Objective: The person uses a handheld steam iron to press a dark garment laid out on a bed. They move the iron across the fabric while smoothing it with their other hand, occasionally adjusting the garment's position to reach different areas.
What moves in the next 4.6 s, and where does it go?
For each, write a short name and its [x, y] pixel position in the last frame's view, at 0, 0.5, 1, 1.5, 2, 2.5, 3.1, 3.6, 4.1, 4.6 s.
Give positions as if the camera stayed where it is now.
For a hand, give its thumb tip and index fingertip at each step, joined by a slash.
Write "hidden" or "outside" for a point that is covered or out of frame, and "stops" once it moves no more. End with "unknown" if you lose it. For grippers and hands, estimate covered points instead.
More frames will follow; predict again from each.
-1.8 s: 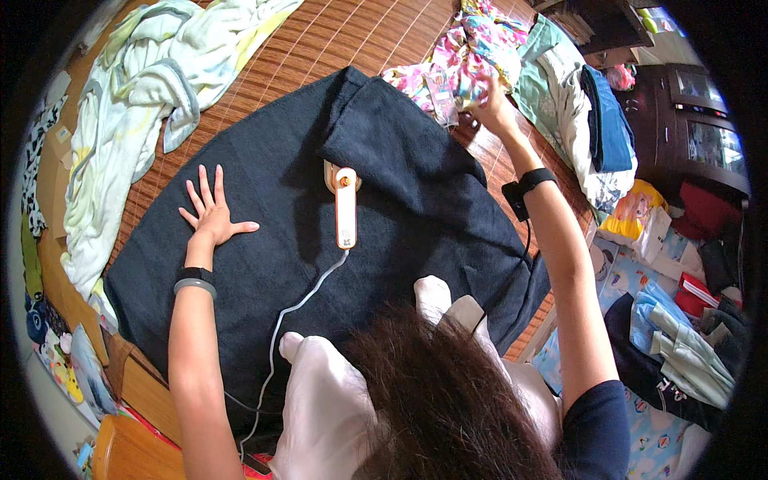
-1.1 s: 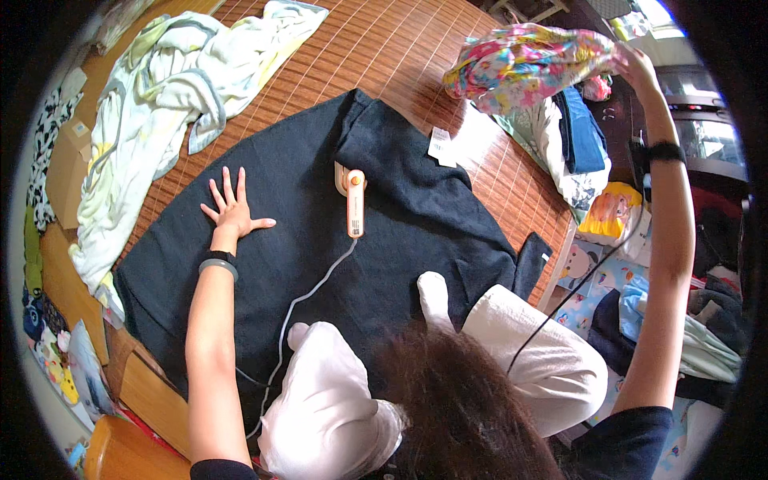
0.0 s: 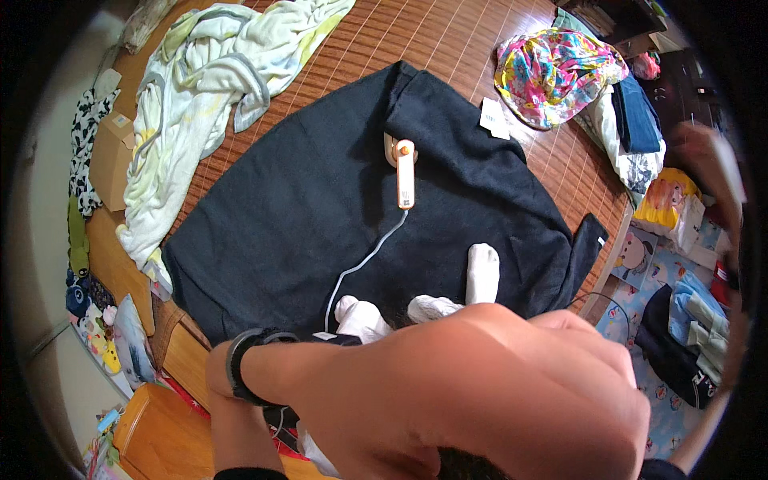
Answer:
white handheld steam iron: [404, 163] [404, 163] [404, 163] [404, 163] [404, 163] [404, 163] [404, 163] [404, 163] [407, 149] [489, 206]
large dark garment: [372, 216] [372, 216] [392, 221] [397, 220] [372, 217] [398, 217] [422, 188] [409, 189] stops
left hand: [581, 446]/[585, 429] [637, 339]/[632, 333] [647, 286]/[641, 285] [643, 263]/[638, 264] [644, 243]/[641, 244] [414, 167]/[416, 169] [356, 155]/[346, 128] [356, 142]/[341, 115] [335, 148]/[315, 126] [336, 148]/[319, 125]
right hand: [668, 166]/[659, 147] [509, 166]/[504, 161] [506, 167]/[500, 165] [499, 168]/[496, 165] [484, 146]/[480, 129] [461, 119]/[466, 99] [502, 95]/[502, 71] [460, 121]/[466, 100] [394, 160]/[396, 177] [486, 227]/[493, 235]

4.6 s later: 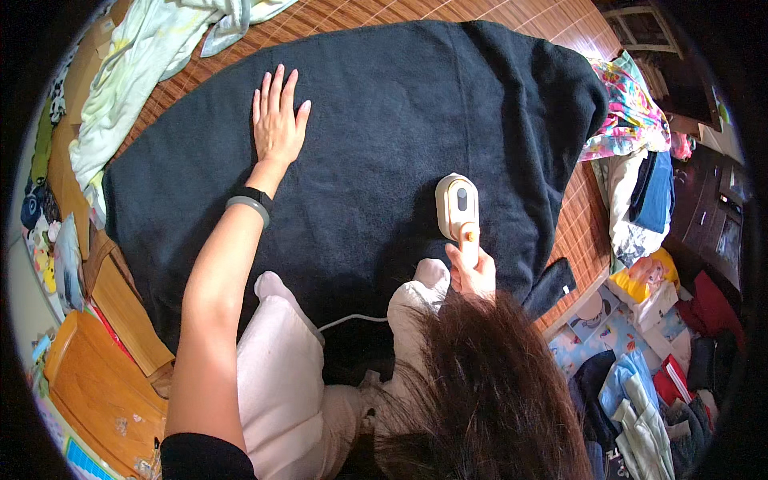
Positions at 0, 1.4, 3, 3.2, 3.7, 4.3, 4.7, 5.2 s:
white handheld steam iron: [461, 223] [426, 50] [391, 51] [342, 129] [265, 220] [231, 86] [210, 125] [204, 183]
left hand: [307, 100]/[296, 68] [302, 104]/[295, 77] [290, 111]/[268, 81] [244, 127]/[227, 105] [189, 156]/[184, 130] [173, 194]/[153, 176] [190, 214]/[171, 209] [190, 205]/[158, 199]
right hand: [448, 243]/[454, 254] [405, 43]/[398, 74] [373, 49]/[372, 80] [371, 136]/[378, 167] [271, 230]/[305, 228] [231, 72]/[272, 89] [222, 124]/[256, 112] [225, 185]/[248, 159]

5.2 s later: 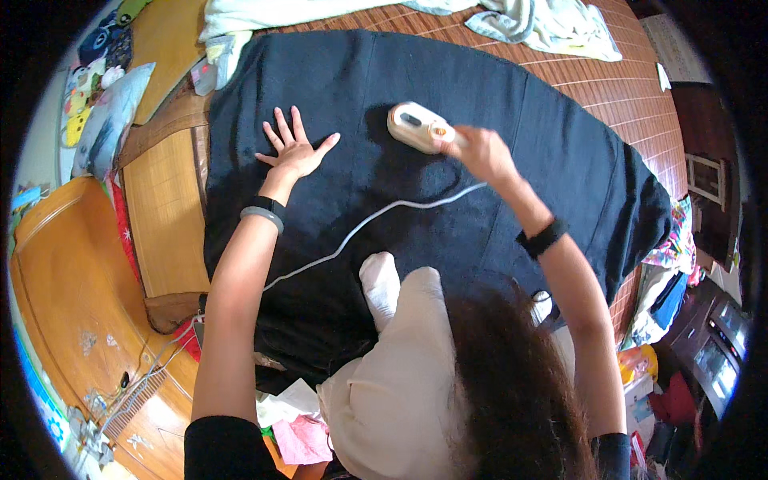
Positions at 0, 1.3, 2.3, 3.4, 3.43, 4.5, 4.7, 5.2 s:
white handheld steam iron: [428, 131] [361, 121] [354, 148] [395, 215] [395, 207] [450, 262] [452, 224] [489, 156]
left hand: [338, 135]/[292, 106] [289, 77]/[288, 54] [338, 295]/[345, 285] [339, 339]/[324, 333] [340, 335]/[325, 329] [384, 323]/[389, 315] [378, 308]/[382, 302] [397, 291]/[407, 290]
right hand: [434, 145]/[451, 137] [364, 125]/[387, 126] [360, 163]/[381, 149] [404, 239]/[422, 224] [405, 230]/[423, 214] [460, 282]/[471, 269] [462, 245]/[474, 231] [502, 178]/[500, 177]

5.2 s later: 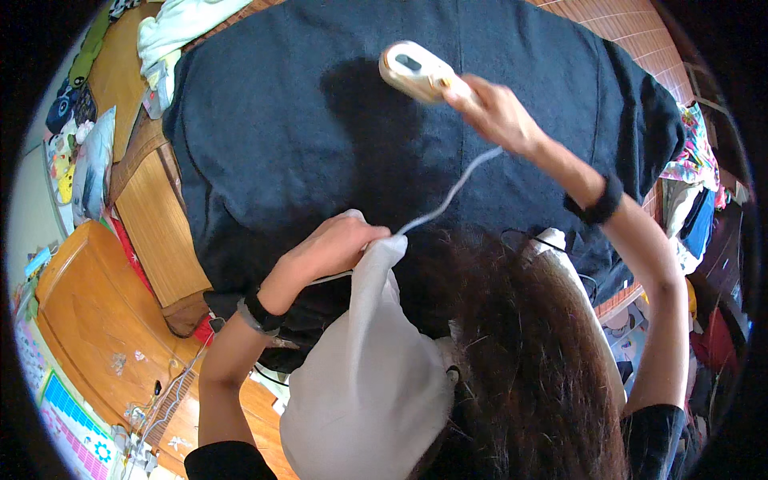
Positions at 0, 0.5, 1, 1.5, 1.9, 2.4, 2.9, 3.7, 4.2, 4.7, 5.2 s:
white handheld steam iron: [430, 78] [458, 200] [436, 111] [434, 33] [488, 192] [489, 125] [493, 55] [494, 223] [486, 119] [519, 41] [510, 224]
left hand: [372, 247]/[383, 244] [387, 260]/[393, 250] [391, 222]/[404, 211] [410, 219]/[412, 196] [417, 285]/[418, 279] [410, 219]/[415, 213] [404, 200]/[423, 162] [399, 277]/[410, 268] [429, 177]/[433, 164] [408, 128]/[411, 93] [419, 159]/[448, 86]
right hand: [446, 96]/[455, 99] [469, 223]/[484, 213] [446, 125]/[460, 120] [443, 27]/[451, 46] [500, 210]/[485, 213] [489, 124]/[481, 146] [489, 45]/[480, 73] [492, 238]/[489, 254] [486, 127]/[482, 140] [527, 34]/[507, 51] [507, 243]/[500, 254]

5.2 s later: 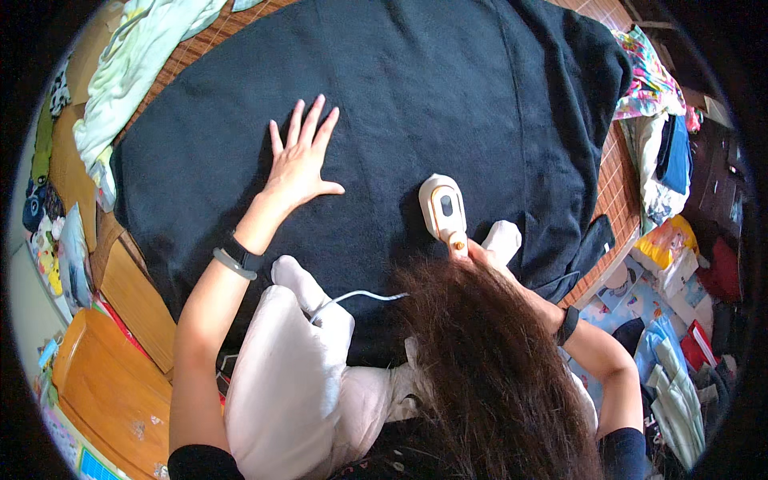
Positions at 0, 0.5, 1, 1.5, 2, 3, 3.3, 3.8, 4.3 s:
white handheld steam iron: [450, 224] [418, 94] [429, 38] [467, 215] [440, 60] [489, 196] [484, 132] [454, 31] [520, 194]
left hand: [335, 187]/[337, 107] [338, 168]/[327, 95] [315, 121]/[312, 83] [297, 85]/[293, 53] [298, 88]/[294, 54] [433, 134]/[429, 86] [425, 119]/[432, 76] [415, 82]/[417, 43] [397, 50]/[398, 14]
right hand: [450, 246]/[449, 258] [417, 96]/[415, 121] [430, 28]/[415, 53] [469, 234]/[461, 243] [442, 60]/[437, 78] [495, 213]/[481, 220] [489, 139]/[476, 151] [453, 20]/[446, 35] [529, 205]/[510, 208]

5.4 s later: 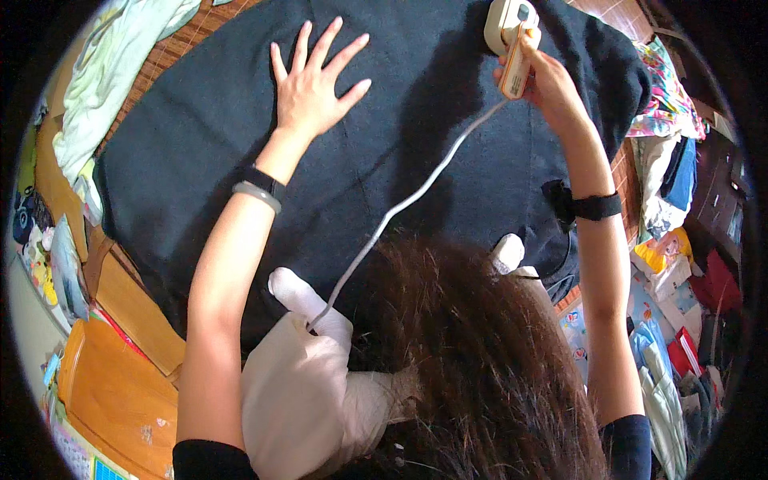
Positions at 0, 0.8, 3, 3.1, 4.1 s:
white handheld steam iron: [515, 42] [431, 258] [355, 12] [355, 13] [391, 16]
left hand: [370, 77]/[376, 36] [351, 156]/[352, 111] [312, 115]/[298, 79] stops
right hand: [527, 37]/[502, 48] [461, 276]/[465, 263] [353, 7]/[379, 37] [352, 7]/[378, 36] [392, 8]/[395, 48]

